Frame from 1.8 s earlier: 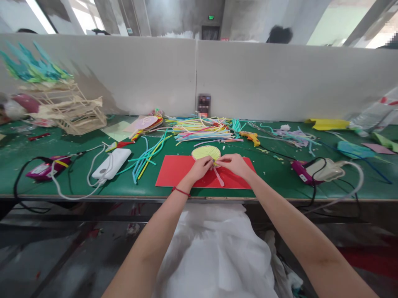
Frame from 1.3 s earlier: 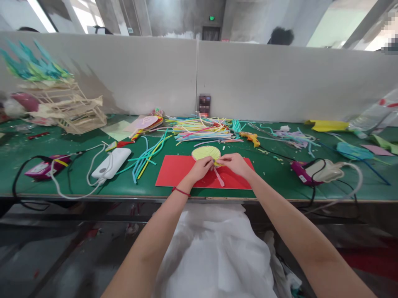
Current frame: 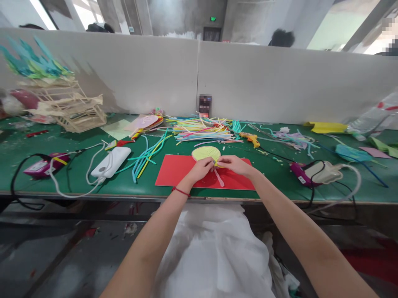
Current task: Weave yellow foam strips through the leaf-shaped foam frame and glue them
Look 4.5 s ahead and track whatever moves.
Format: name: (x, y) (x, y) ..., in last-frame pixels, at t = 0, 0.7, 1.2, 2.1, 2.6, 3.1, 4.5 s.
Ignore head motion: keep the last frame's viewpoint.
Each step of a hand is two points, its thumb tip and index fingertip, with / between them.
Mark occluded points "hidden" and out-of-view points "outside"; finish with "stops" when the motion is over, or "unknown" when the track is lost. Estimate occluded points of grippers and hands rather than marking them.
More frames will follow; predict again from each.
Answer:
left hand: (213, 162)/(212, 170) (212, 160)/(210, 167) (212, 160)/(211, 167) (213, 161)/(213, 166) (207, 154)/(208, 159) (199, 152)/(200, 156) (207, 158)/(205, 162)
right hand: (217, 165)/(215, 166) (217, 161)/(215, 164) (216, 160)/(215, 164) (217, 157)/(218, 163) (232, 146)/(229, 148) (208, 153)/(207, 160) (208, 153)/(209, 157)

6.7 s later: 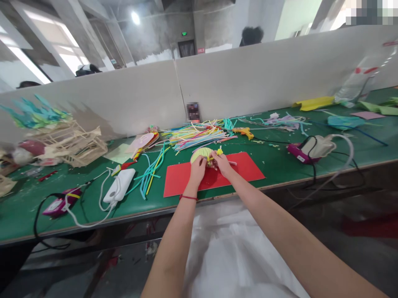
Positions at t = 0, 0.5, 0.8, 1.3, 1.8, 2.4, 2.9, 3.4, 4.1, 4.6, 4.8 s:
right hand: (210, 152)/(210, 158) (207, 155)/(209, 158) (209, 153)/(210, 155) (208, 154)/(210, 156) (222, 143)/(214, 154) (207, 156)/(210, 160) stops

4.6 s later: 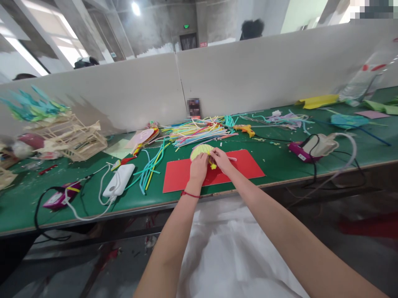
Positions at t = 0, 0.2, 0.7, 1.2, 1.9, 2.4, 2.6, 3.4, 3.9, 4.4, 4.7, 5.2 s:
left hand: (208, 159)/(209, 160) (205, 155)/(208, 157) (205, 156)/(207, 157) (204, 157)/(208, 157) (197, 154)/(200, 154) (200, 154)/(202, 154) (199, 154)/(202, 155) (203, 155)/(204, 161) stops

